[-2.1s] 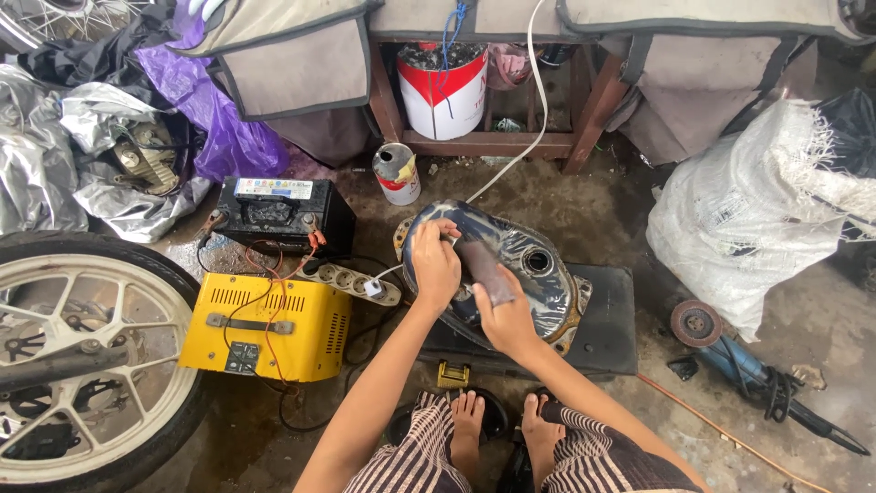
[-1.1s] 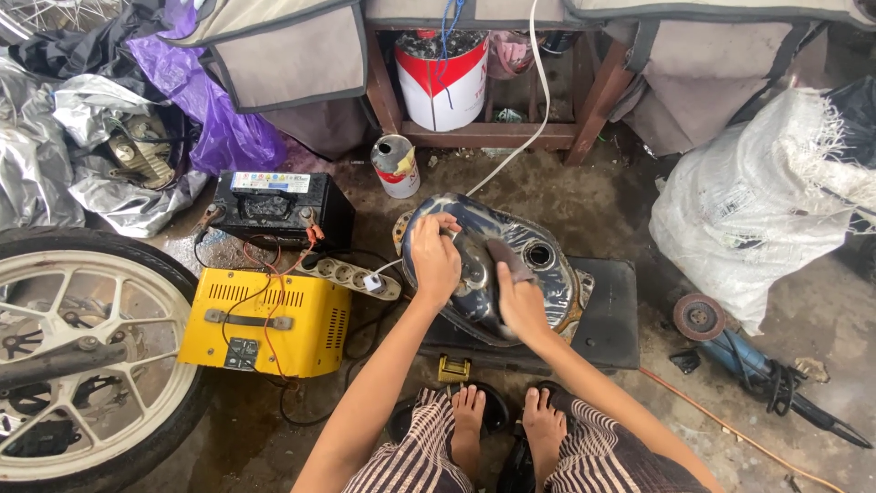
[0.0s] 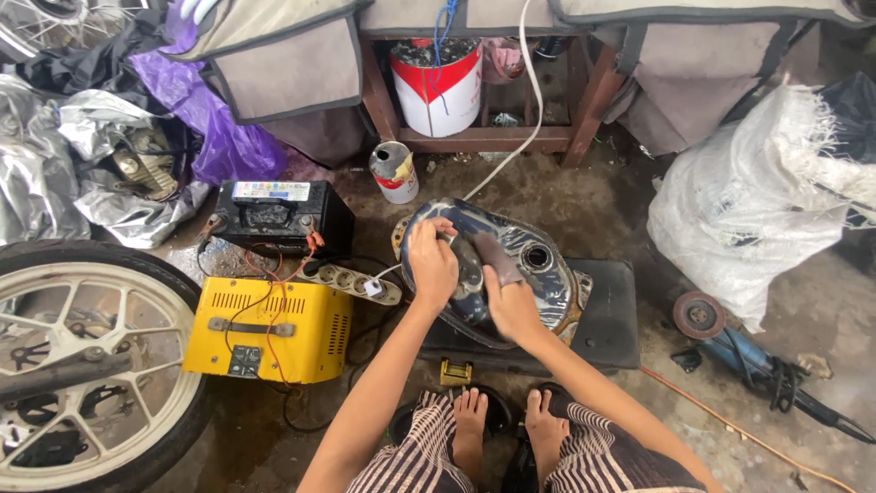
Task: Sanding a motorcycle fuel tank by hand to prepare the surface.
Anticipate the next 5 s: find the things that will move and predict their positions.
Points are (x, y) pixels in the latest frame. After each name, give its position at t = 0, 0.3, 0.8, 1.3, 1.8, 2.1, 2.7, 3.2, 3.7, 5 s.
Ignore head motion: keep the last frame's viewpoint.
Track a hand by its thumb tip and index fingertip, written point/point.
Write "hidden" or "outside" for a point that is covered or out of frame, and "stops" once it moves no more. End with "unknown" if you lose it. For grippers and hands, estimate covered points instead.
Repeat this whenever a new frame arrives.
folded brown sandpaper: (495, 257) (507, 264) (513, 270) (507, 270) (486, 281) (504, 270) (494, 291) (500, 289) (509, 284) (508, 268)
right hand: (480, 278)/(489, 288) (488, 272)/(501, 303) (498, 281)/(504, 303) (491, 274)/(493, 257) (472, 296)/(479, 266) (477, 279)/(486, 313) (476, 303)/(482, 272) (480, 287)/(482, 266) (500, 292)/(505, 268) (489, 281)/(498, 316)

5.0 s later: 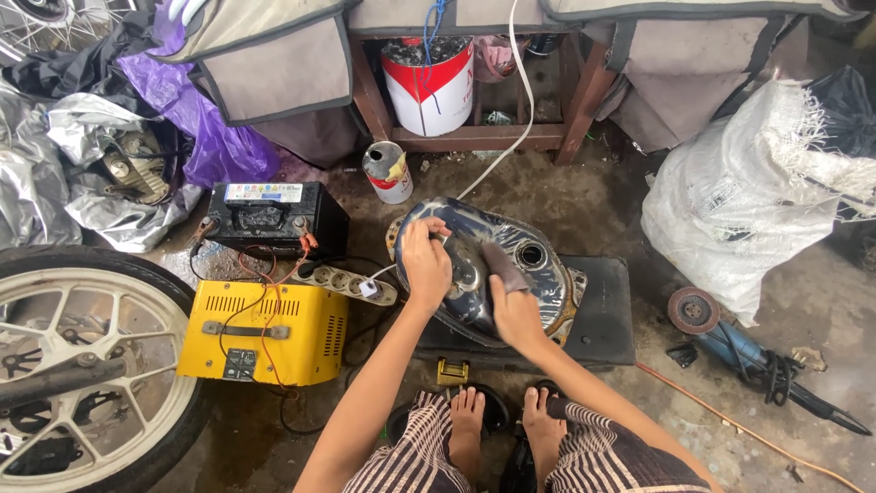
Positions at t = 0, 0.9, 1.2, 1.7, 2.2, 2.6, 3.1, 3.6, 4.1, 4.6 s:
right hand: (485, 278)/(494, 313) (481, 283)/(483, 314) (495, 274)/(504, 306) (499, 277)/(513, 308) (503, 278)/(517, 308) (488, 280)/(501, 315) (486, 274)/(499, 310) (489, 278)/(503, 308) (471, 283)/(488, 315) (482, 274)/(492, 311)

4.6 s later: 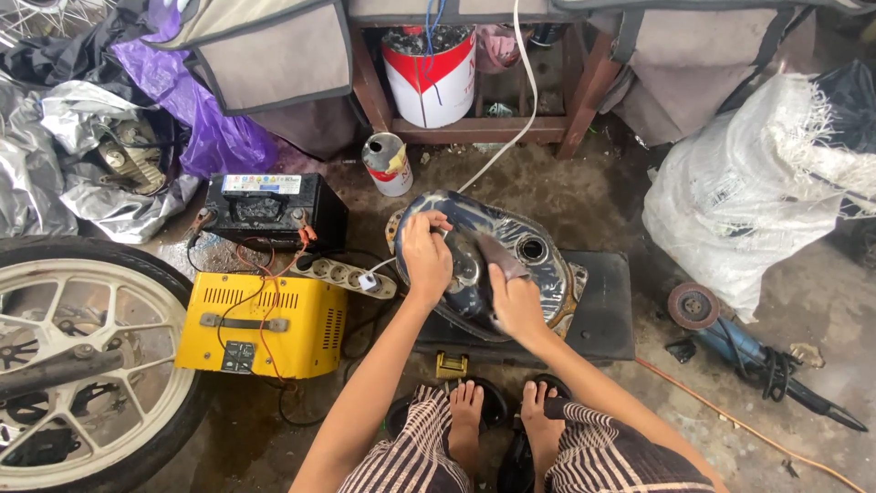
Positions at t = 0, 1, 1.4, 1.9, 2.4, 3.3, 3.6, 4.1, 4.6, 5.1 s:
right hand: (482, 267)/(491, 304) (483, 277)/(497, 309) (479, 277)/(495, 315) (477, 285)/(491, 322) (479, 282)/(492, 319) (481, 272)/(498, 307) (489, 275)/(504, 309) (497, 273)/(509, 307) (489, 271)/(503, 304) (489, 272)/(501, 308)

